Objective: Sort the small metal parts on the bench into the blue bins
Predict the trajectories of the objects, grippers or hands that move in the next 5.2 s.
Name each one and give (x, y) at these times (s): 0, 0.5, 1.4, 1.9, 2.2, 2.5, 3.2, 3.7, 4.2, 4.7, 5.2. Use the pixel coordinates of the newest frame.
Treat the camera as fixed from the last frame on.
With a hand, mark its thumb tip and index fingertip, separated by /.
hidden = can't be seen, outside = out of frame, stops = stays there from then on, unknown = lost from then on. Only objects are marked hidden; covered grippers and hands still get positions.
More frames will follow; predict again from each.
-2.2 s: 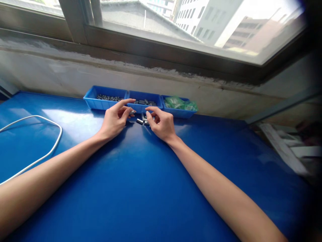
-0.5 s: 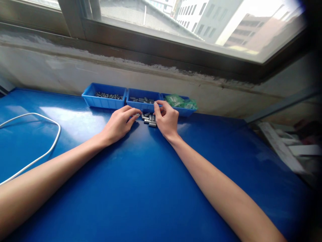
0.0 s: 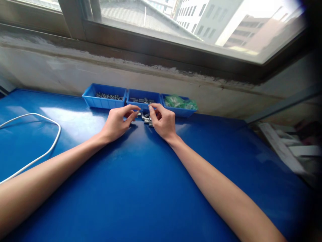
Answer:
small metal cylinder: (138, 114) (139, 113) (155, 102) hidden hidden hidden hidden hidden hidden hidden hidden
small metal cylinder: hidden hidden hidden (142, 121) (140, 118) (135, 114) (140, 113) (145, 107) (155, 102) hidden hidden
left hand: (140, 113)/(141, 110) (142, 115)/(140, 107) (145, 131)/(152, 124) (141, 123)/(143, 122) (140, 121)/(145, 116) (133, 108)/(137, 109) (140, 113)/(136, 110) (140, 111)/(139, 109) (145, 132)/(154, 126) (141, 124)/(144, 122) (140, 122)/(145, 123)
right hand: (150, 108)/(148, 107) (142, 117)/(141, 110) (157, 103)/(157, 102) (156, 103)/(154, 104) (155, 104)/(153, 104) (150, 107)/(148, 106) (141, 117)/(141, 113) (146, 110)/(146, 108) (157, 102)/(156, 104) stops

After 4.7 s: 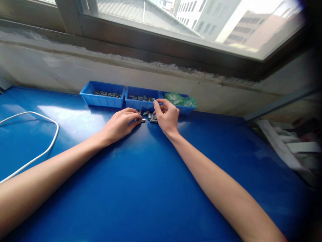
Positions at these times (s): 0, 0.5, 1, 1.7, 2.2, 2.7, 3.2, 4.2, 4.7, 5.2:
small metal cylinder: hidden hidden (138, 112) (137, 106) (139, 112) (152, 99) hidden hidden hidden hidden
small metal cylinder: (143, 120) (140, 120) (136, 119) (136, 119) (136, 119) (137, 119) (138, 117) (132, 113) (136, 110) (140, 113)
left hand: (140, 122)/(143, 120) (139, 120)/(144, 121) (140, 113)/(141, 111) (140, 110)/(134, 107) (140, 110)/(135, 110) (142, 122)/(141, 118) (138, 119)/(142, 116) (141, 116)/(138, 109) (140, 111)/(137, 111) (142, 116)/(138, 110)
right hand: (155, 100)/(154, 103) (154, 101)/(153, 103) (154, 101)/(152, 104) (144, 113)/(143, 108) (140, 116)/(139, 111) (153, 103)/(154, 101) (153, 103)/(151, 103) (150, 108)/(148, 107) (145, 112)/(143, 111) (141, 118)/(139, 113)

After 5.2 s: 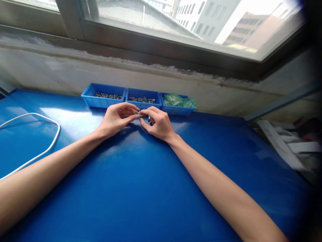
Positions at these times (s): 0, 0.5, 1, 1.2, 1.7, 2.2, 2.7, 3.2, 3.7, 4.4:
small metal cylinder: (140, 114) (152, 102) hidden hidden hidden hidden hidden hidden hidden hidden
small metal cylinder: hidden hidden hidden hidden hidden hidden hidden (141, 118) (148, 113) (147, 99)
left hand: (142, 117)/(138, 112) (145, 127)/(150, 119) (146, 133)/(151, 126) (144, 129)/(148, 125) (139, 121)/(142, 117) (138, 119)/(139, 117) (135, 116)/(137, 114) (134, 116)/(137, 114) (135, 116)/(137, 114) (136, 118)/(137, 118)
right hand: (141, 119)/(138, 114) (155, 103)/(154, 102) (158, 102)/(157, 102) (163, 107)/(162, 109) (144, 120)/(143, 117) (146, 122)/(138, 120) (145, 121)/(140, 120) (143, 122)/(139, 121) (147, 113)/(150, 111) (147, 97)/(147, 97)

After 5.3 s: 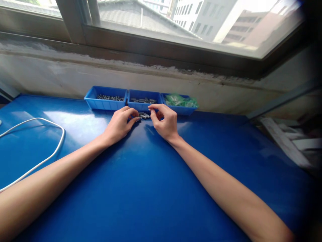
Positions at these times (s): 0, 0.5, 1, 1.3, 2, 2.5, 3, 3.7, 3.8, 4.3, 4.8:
small metal cylinder: (138, 118) (138, 112) (141, 113) (140, 116) (148, 105) (158, 100) hidden hidden hidden hidden hidden
left hand: (140, 117)/(139, 117) (139, 109)/(134, 112) (143, 115)/(137, 113) (142, 113)/(136, 114) (139, 111)/(136, 113) (137, 115)/(138, 113) (136, 118)/(137, 118) (135, 111)/(140, 110) (134, 110)/(139, 108) (140, 113)/(138, 110) (142, 113)/(138, 111)
right hand: (153, 110)/(148, 109) (150, 111)/(147, 107) (146, 116)/(143, 108) (143, 120)/(139, 114) (150, 106)/(148, 107) (159, 100)/(158, 101) (159, 100)/(156, 101) (150, 108)/(147, 107) (150, 108)/(147, 107) (148, 113)/(145, 108) (140, 119)/(140, 117)

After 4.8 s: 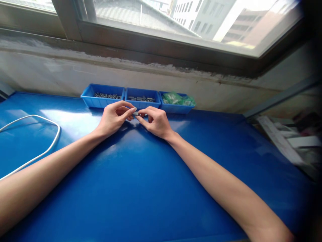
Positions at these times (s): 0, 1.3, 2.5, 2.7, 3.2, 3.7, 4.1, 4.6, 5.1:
small metal cylinder: hidden hidden (134, 113) (133, 109) (134, 112) (137, 113) (149, 99) hidden hidden
left hand: (138, 111)/(135, 110) (139, 121)/(144, 118) (139, 114)/(132, 112) (138, 112)/(135, 107) (137, 107)/(132, 118) (136, 107)/(134, 118) (137, 114)/(138, 112) (134, 117)/(138, 115) (130, 107)/(135, 104)
right hand: (137, 117)/(137, 116) (153, 101)/(152, 101) (145, 108)/(144, 108) (145, 109)/(143, 109) (136, 120)/(136, 112) (137, 116)/(137, 113) (150, 103)/(150, 102) (149, 104)/(150, 101) (150, 105)/(147, 103)

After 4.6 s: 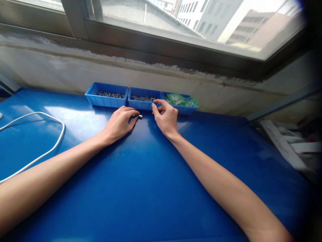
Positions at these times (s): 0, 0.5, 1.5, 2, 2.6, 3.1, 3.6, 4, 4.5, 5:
small metal cylinder: (134, 116) (136, 115) (139, 111) (138, 113) (156, 99) hidden hidden hidden hidden hidden
small metal cylinder: (140, 116) (141, 117) (141, 117) (141, 117) (141, 117) (139, 118) (133, 110) (136, 111) (141, 114) (144, 105)
left hand: (137, 117)/(141, 115) (133, 107)/(138, 104) (142, 112)/(139, 106) (141, 110)/(138, 107) (143, 118)/(144, 115) (141, 120)/(143, 119) (135, 106)/(137, 104) (139, 112)/(139, 104) (142, 113)/(139, 109) (142, 111)/(139, 107)
right hand: (153, 104)/(153, 102) (153, 105)/(151, 104) (145, 116)/(142, 108) (141, 119)/(139, 114) (156, 100)/(156, 102) (155, 101)/(154, 102) (162, 100)/(158, 99) (153, 105)/(151, 102) (142, 119)/(140, 114) (145, 109)/(145, 108)

